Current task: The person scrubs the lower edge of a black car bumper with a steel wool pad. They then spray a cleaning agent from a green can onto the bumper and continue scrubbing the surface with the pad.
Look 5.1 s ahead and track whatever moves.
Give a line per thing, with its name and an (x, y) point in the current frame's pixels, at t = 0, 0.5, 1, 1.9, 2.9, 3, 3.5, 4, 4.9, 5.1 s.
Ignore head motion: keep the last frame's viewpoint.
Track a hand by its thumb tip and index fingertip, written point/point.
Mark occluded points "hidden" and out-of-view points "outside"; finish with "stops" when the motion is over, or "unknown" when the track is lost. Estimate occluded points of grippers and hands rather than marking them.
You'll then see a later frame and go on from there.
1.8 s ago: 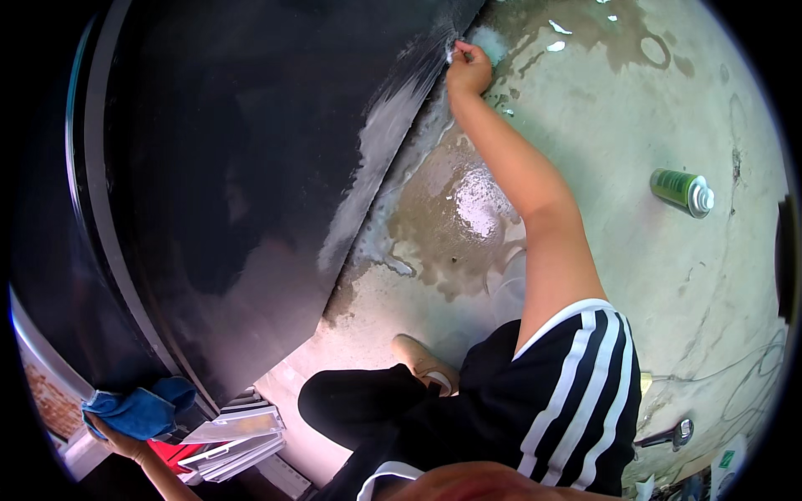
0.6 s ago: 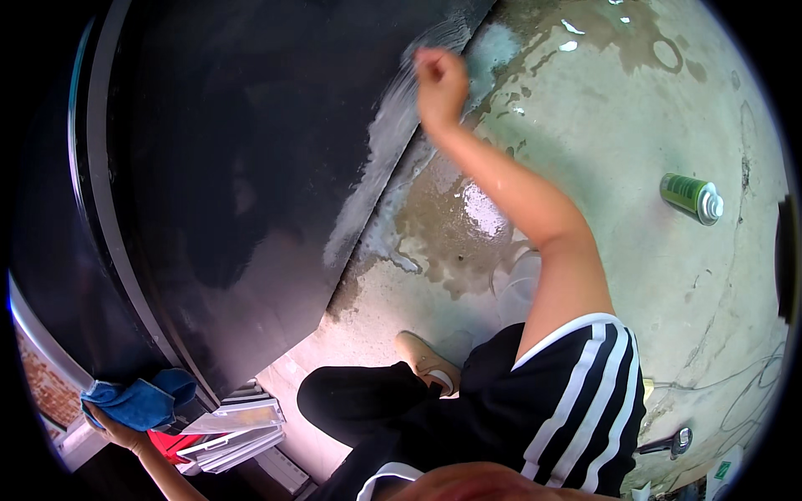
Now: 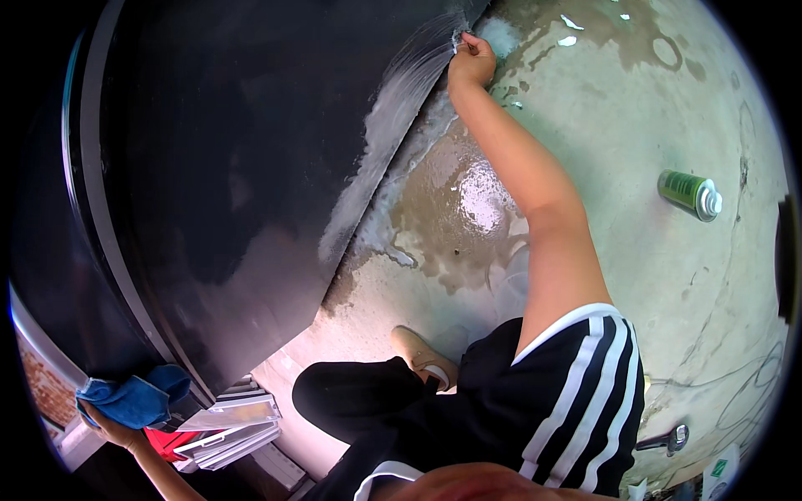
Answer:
small grey scrubbing pad: (459, 40) (438, 76) (427, 97) (435, 57) (431, 52) (395, 106) (403, 79) (449, 31) (434, 79) (432, 91)
right hand: (455, 48)/(454, 44) (444, 70)/(443, 66) (428, 91)/(425, 89) (434, 63)/(435, 58) (429, 62)/(429, 60) (402, 97)/(403, 94) (406, 80)/(407, 77) (445, 44)/(445, 41) (437, 77)/(436, 76) (432, 90)/(433, 87)

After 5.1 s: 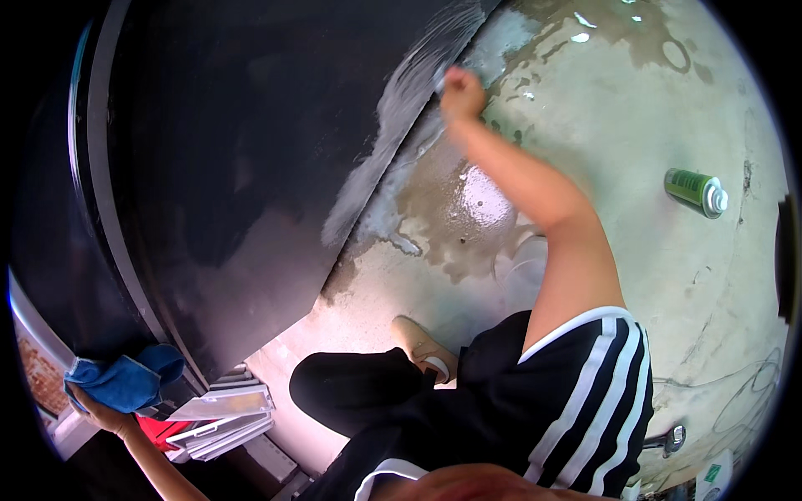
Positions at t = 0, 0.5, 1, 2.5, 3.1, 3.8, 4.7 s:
small grey scrubbing pad: (441, 79) (419, 95) (427, 76) (416, 99) (425, 84) (409, 95) (427, 77)
blue microfiber cloth: (124, 381) (124, 387) (125, 383) (128, 362) (265, 348) (310, 305) (321, 302)
left hand: (75, 393)/(68, 383) (81, 390)/(66, 385) (85, 386)/(68, 382) (81, 381)/(77, 382) (190, 341)/(210, 302) (261, 269)/(287, 261) (280, 263)/(298, 265)
right hand: (441, 77)/(442, 74) (428, 87)/(429, 84) (426, 74)/(428, 72) (411, 103)/(416, 97) (421, 87)/(431, 74) (408, 132)/(405, 93) (417, 118)/(421, 76)

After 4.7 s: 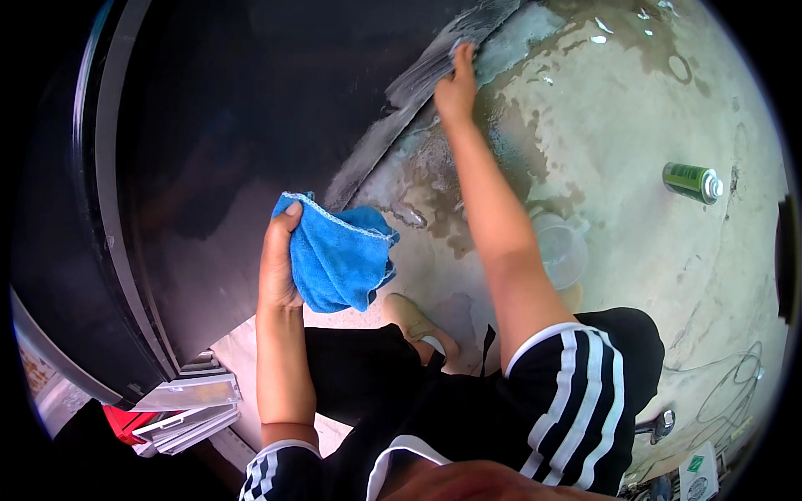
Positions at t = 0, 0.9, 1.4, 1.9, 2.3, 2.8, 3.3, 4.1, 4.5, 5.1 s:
small grey scrubbing pad: (460, 48) (419, 94) (430, 78) (460, 49) (391, 120) (440, 69) (439, 86) (444, 80) (441, 79) (401, 115)
blue microfiber cloth: (337, 254) (337, 258) (331, 263) (335, 269) (326, 283) (328, 277) (327, 279) (332, 280) (337, 294) (344, 311)
left hand: (294, 203)/(313, 210) (295, 202)/(314, 213) (286, 213)/(309, 216) (288, 217)/(312, 219) (275, 237)/(298, 237) (280, 227)/(305, 227) (280, 231)/(305, 230) (289, 231)/(309, 233) (292, 249)/(307, 247) (343, 282)/(326, 274)
right hand: (443, 86)/(455, 46) (419, 119)/(428, 81) (429, 93)/(443, 65) (448, 74)/(457, 47) (399, 120)/(402, 108) (431, 81)/(431, 77) (431, 96)/(433, 91) (440, 88)/(440, 84) (442, 79)/(444, 72) (400, 117)/(403, 110)

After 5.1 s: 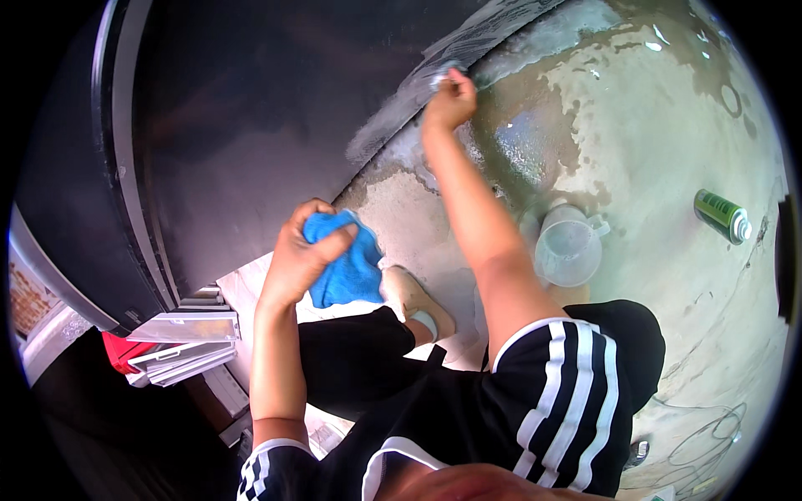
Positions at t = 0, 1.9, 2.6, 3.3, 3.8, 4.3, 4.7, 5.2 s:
small grey scrubbing pad: (444, 78) (415, 119) (396, 140) (413, 128) (392, 141) (387, 142) (367, 146) (383, 124)
blue microfiber cloth: (346, 261) (330, 252) stops
left hand: (350, 231)/(336, 220) (368, 294)/(378, 275) (360, 298)/(372, 280) (363, 298)/(374, 279) (364, 298)/(374, 279) (362, 298)/(373, 280) (360, 298)/(369, 281) (359, 305)/(373, 281)
right hand: (442, 79)/(446, 73) (415, 117)/(421, 112) (395, 140)/(404, 133) (410, 131)/(417, 125) (396, 139)/(394, 136) (391, 141)/(389, 138) (380, 143)/(376, 141) (385, 128)/(381, 127)

